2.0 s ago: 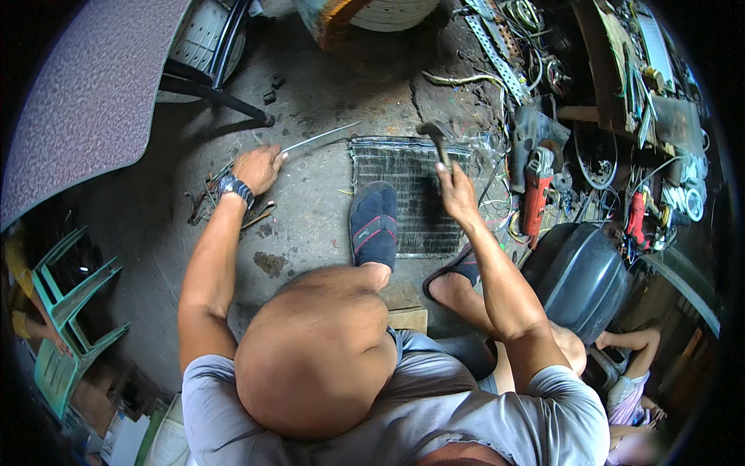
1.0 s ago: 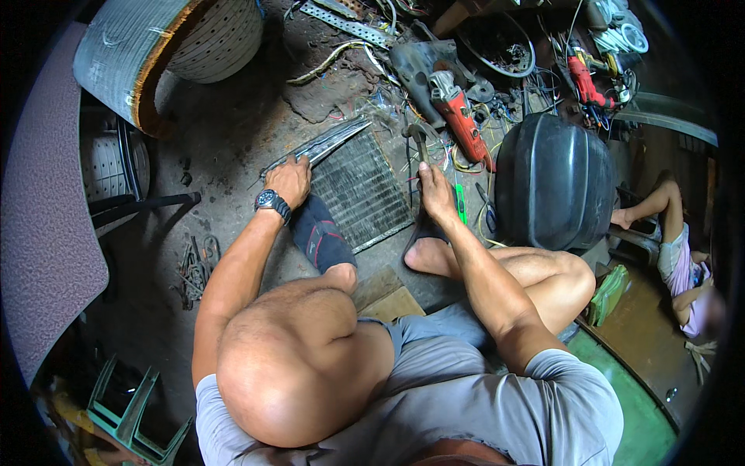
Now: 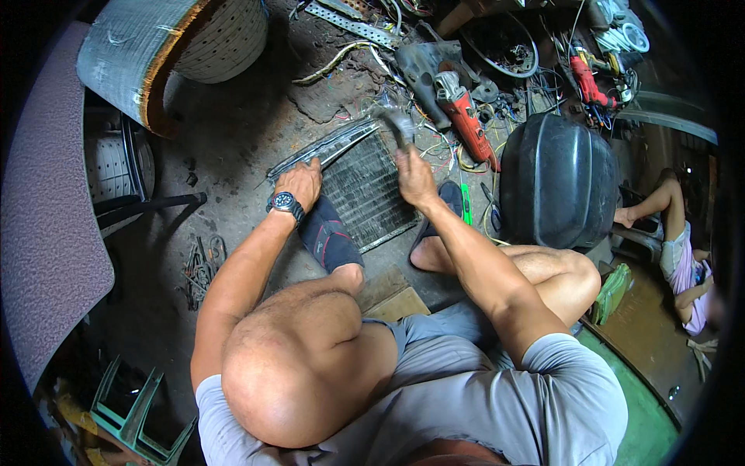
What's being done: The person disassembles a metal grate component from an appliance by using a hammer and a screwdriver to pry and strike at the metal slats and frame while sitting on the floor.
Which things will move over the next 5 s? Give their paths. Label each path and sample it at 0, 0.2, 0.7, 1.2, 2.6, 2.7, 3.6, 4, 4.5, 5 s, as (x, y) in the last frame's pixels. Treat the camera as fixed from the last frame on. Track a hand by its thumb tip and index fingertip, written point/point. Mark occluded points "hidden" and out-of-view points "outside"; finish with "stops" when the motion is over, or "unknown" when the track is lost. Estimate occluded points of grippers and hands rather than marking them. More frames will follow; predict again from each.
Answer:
claw hammer: (400, 133) (389, 128) (393, 120) (394, 134) (352, 157) (360, 150) (367, 152) (362, 153) (336, 164) (330, 156)
long screwdriver: (336, 155) (327, 157) (318, 161) (321, 159) (299, 166) (300, 169) (299, 170) (295, 171) (291, 174) (285, 177)
left hand: (312, 175)/(307, 170) (308, 175)/(302, 172) (300, 177)/(296, 174) (298, 175)/(293, 174) (285, 184)/(281, 177) (285, 183)/(277, 174) (281, 184)/(269, 180) (276, 184)/(265, 181) (276, 185)/(264, 178) (270, 191)/(258, 182)
right hand: (393, 147)/(397, 147) (389, 142)/(395, 150) (386, 141)/(391, 144) (377, 156)/(383, 149) (356, 173)/(369, 174) (360, 170)/(371, 172) (361, 170)/(369, 161) (357, 168)/(364, 164) (341, 178)/(354, 175) (337, 173)/(352, 171)

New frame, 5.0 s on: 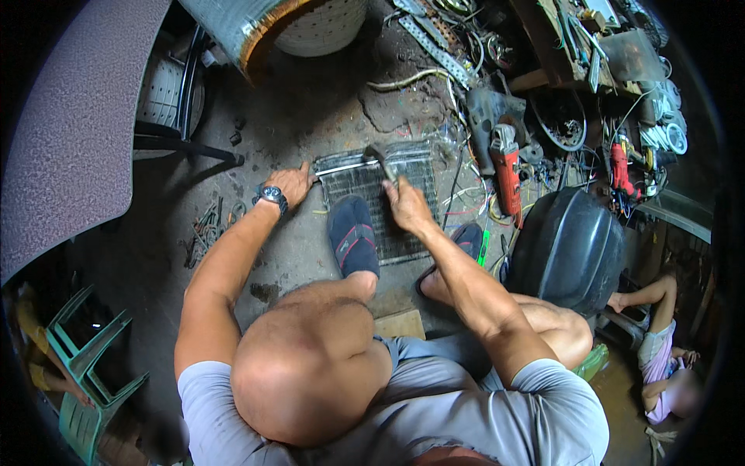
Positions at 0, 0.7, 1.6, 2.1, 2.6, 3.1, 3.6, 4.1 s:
claw hammer: (384, 165) (395, 174) (365, 180) (353, 173) (343, 165) (345, 164) (335, 177) (374, 194)
long screwdriver: (331, 170) (318, 174) (304, 179) (297, 180) (292, 182) (295, 179) (293, 183) (289, 177)
left hand: (312, 177)/(302, 165) (296, 182)/(286, 174) (286, 185)/(277, 176) (280, 185)/(270, 177) (275, 187)/(266, 180) (279, 185)/(268, 177) (278, 185)/(268, 178) (266, 185)/(258, 179)
right hand: (386, 183)/(398, 187) (379, 189)/(390, 184) (371, 192)/(382, 189) (361, 186)/(375, 183) (348, 187)/(363, 184) (349, 186)/(362, 178) (345, 185)/(360, 181) (378, 209)/(393, 209)

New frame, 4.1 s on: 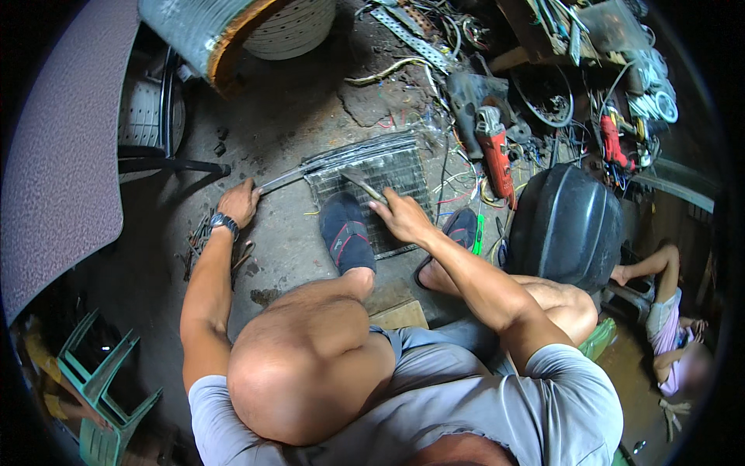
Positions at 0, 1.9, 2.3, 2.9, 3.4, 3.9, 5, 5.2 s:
claw hammer: (367, 189) (440, 181) (446, 167) (446, 162) (452, 152) (430, 175) (450, 152) (418, 155)
long screwdriver: (282, 179) (366, 166) (366, 166) (368, 166) (368, 167) (376, 168) (355, 170) (350, 172)
left hand: (259, 189)/(251, 184) (351, 179)/(343, 171) (352, 181)/(344, 171) (352, 180)/(345, 171) (352, 179)/(346, 171) (361, 181)/(351, 174) (336, 185)/(329, 177) (331, 189)/(323, 182)
right hand: (372, 204)/(387, 202) (440, 198)/(436, 208) (445, 184)/(438, 195) (444, 177)/(437, 188) (443, 171)/(444, 175) (428, 186)/(431, 192) (439, 169)/(443, 165) (415, 171)/(419, 179)

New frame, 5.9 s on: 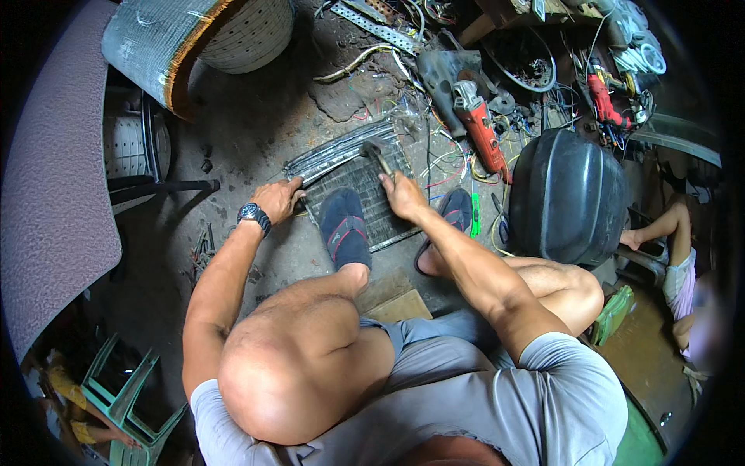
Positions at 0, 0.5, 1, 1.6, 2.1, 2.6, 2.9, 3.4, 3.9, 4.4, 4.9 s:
claw hammer: (381, 161) (374, 149) (370, 135) (357, 169) (342, 155) (340, 136) (329, 151) (319, 140) (325, 159) (319, 170) (304, 169)
long screwdriver: (319, 174) (306, 178) (295, 184) (296, 182) (282, 191) (275, 196) (276, 194) (268, 199) (265, 201) (262, 200) (256, 206)
left hand: (301, 191)/(295, 185) (290, 196)/(284, 190) (277, 203)/(274, 197) (276, 199)/(272, 193) (263, 211)/(260, 204) (258, 213)/(255, 205) (259, 217)/(256, 210) (251, 220)/(249, 212) (246, 220)/(245, 211) (242, 219)/(240, 212) (238, 229)/(237, 221)
right hand: (381, 174)/(393, 179) (377, 166)/(386, 167) (366, 158)/(376, 161) (362, 184)/(375, 183) (349, 176)/(363, 175) (341, 162)/(351, 158) (337, 169)/(351, 168) (322, 164)/(337, 162) (327, 175)/(340, 173) (327, 176)/(342, 171) (315, 178)/(330, 172)

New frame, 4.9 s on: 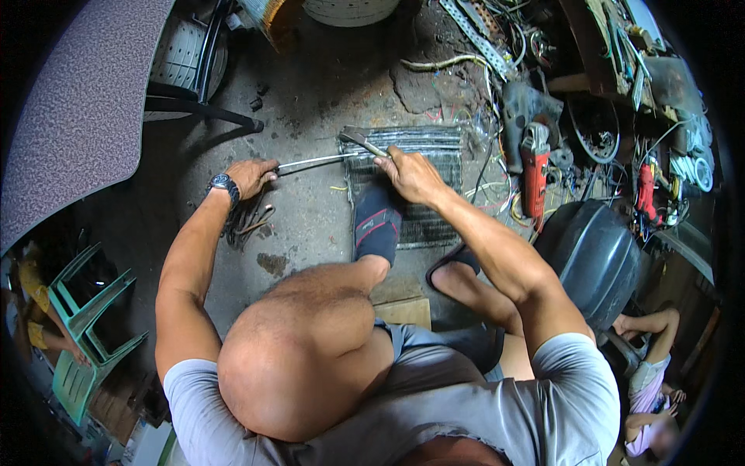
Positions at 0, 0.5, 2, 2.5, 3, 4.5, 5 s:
claw hammer: (368, 147) (377, 152) (484, 201) (459, 209) (477, 220) stops
long screwdriver: (299, 163) (300, 161) (397, 155) (387, 106) (374, 79) (344, 149) (405, 165)
left hand: (273, 180)/(273, 171) (275, 171)/(275, 162) (375, 178)/(372, 161) (373, 137)/(359, 122) (367, 105)/(359, 92) (337, 172)/(338, 152) (380, 180)/(372, 168)
right hand: (377, 161)/(391, 160) (376, 164)/(389, 163) (479, 208)/(485, 209) (458, 219)/(471, 218) (467, 232)/(472, 233) stops

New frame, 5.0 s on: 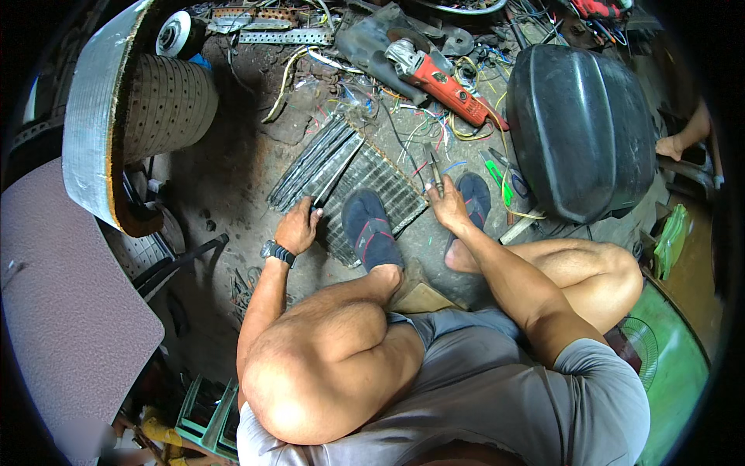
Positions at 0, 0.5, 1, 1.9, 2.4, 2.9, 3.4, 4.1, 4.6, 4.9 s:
claw hammer: (435, 171) (432, 163) (412, 131) (397, 120) (371, 145) (361, 122) (356, 147) (355, 141) (363, 160) (371, 132)
long screwdriver: (331, 182) (324, 184) (317, 186) (318, 184) (318, 181) (306, 189) stops
left hand: (319, 212)/(309, 206) (314, 209)/(303, 203) (310, 203)/(294, 208) (312, 200)/(295, 202) (314, 201)/(298, 201) (304, 209)/(290, 209) (300, 209)/(286, 205) (298, 215)/(285, 211) stops
right hand: (428, 186)/(440, 180) (427, 178)/(436, 175) (413, 150)/(417, 155) (395, 139)/(398, 141) (377, 158)/(388, 157) (365, 141)/(376, 140) (360, 164)/(371, 156) (364, 164)/(373, 154) (369, 169)/(379, 164) (369, 163)/(379, 154)

